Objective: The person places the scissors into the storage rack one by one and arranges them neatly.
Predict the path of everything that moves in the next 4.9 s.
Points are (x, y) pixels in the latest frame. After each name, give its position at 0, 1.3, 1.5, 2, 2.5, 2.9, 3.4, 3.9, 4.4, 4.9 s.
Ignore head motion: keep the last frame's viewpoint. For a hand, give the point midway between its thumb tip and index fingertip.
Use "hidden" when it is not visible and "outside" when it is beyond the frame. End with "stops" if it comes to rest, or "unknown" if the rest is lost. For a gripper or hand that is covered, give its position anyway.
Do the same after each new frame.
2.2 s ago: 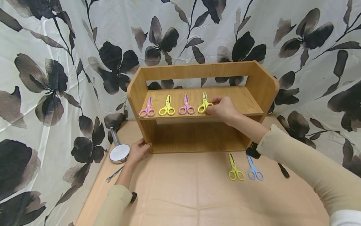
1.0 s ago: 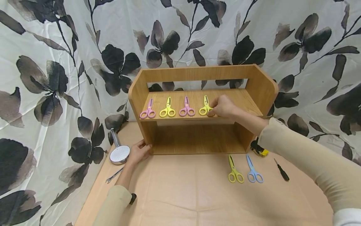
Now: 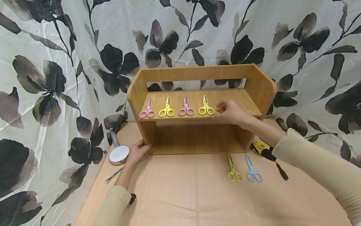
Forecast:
right hand: (214, 112) (239, 164) (239, 168) (236, 173) (236, 175) (235, 175) (237, 175) (237, 175) (237, 177) (236, 174)

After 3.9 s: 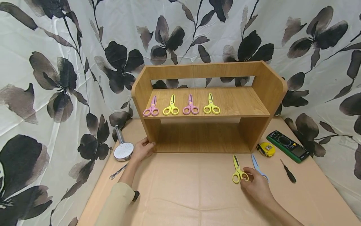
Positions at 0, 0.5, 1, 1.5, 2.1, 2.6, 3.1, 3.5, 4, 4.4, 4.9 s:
yellow scissors: (238, 171) (238, 172) (237, 168) (237, 154) (236, 131) (235, 108) (233, 104) stops
right hand: (243, 176) (243, 179) (241, 176) (242, 160) (242, 138) (239, 111) (235, 106) (233, 105) (232, 108) stops

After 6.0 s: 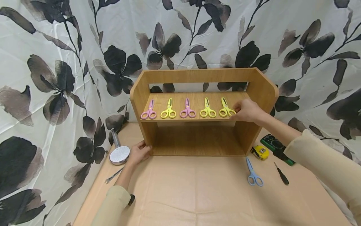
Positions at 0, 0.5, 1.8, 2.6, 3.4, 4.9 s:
blue scissors: (252, 173) (252, 173) (252, 173) (252, 173) (252, 173) (253, 162)
right hand: (231, 114) (243, 125) (257, 178) (256, 179) (257, 179) (256, 167)

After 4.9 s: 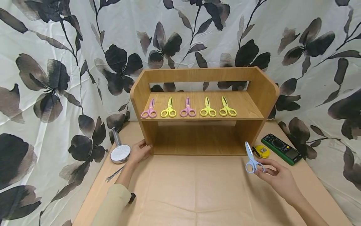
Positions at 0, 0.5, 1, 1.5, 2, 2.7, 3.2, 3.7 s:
blue scissors: (252, 160) (255, 140) (250, 116) (245, 106) stops
right hand: (256, 167) (259, 148) (254, 122) (248, 110) (247, 108) (248, 111) (251, 111) (251, 113)

